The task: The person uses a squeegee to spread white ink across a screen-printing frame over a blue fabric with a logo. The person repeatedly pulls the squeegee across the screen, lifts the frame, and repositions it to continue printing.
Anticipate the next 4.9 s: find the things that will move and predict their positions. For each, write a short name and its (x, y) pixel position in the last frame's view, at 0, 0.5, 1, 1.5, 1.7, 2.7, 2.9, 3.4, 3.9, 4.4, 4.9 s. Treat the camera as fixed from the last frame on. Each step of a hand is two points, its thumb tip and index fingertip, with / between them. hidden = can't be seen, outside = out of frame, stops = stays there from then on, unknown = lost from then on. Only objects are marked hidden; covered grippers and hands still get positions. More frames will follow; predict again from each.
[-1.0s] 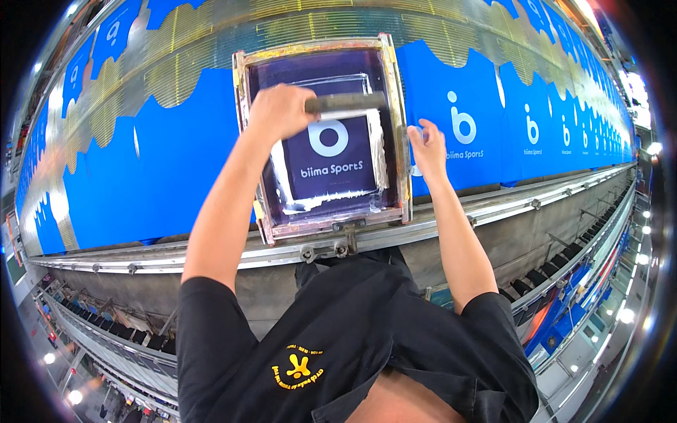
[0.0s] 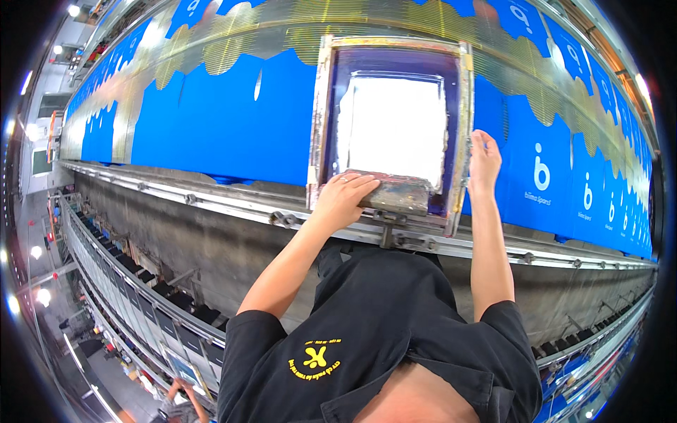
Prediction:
screen-printing frame: (391, 131) (311, 123) (309, 122) (309, 122) (309, 122) (315, 122) (307, 126) (218, 121) (210, 121) stops
ink-stained squeegee: (385, 191) (310, 176) (330, 76) (323, 115) (308, 175) (309, 176) (303, 183) (211, 171) (219, 95) (224, 77) (202, 168)
left hand: (356, 206)/(375, 182) (280, 178)/(297, 164) (310, 81)/(314, 74) (306, 118)/(308, 111) (289, 170)/(298, 161) (287, 180)/(300, 163) (280, 196)/(292, 175) (197, 182)/(207, 165) (204, 102)/(211, 94) (215, 88)/(217, 79) (196, 167)/(201, 159)
right hand: (474, 133)/(473, 133) (392, 134)/(399, 135) (388, 125)/(403, 125) (333, 125)/(341, 114) (325, 185)/(327, 170) (393, 123)/(396, 126) (393, 114)/(397, 117) (281, 120)/(286, 120) (269, 125)/(279, 126) (228, 83)/(237, 73) (209, 174)/(213, 162)

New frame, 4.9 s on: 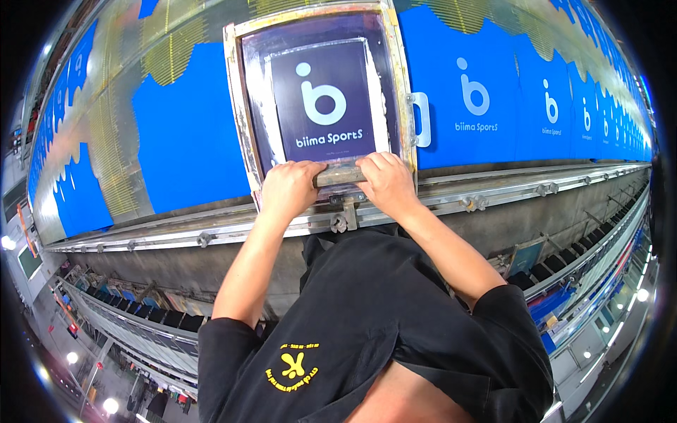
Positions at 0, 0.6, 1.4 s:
screen-printing frame: (323, 103) (323, 103) (237, 118)
ink-stained squeegee: (337, 176) (322, 53) (251, 187)
left hand: (322, 177)/(324, 163) (304, 71)/(305, 57) (233, 205)/(239, 181)
right hand: (356, 181)/(359, 163) (416, 95)/(419, 92) (328, 93)/(331, 88)

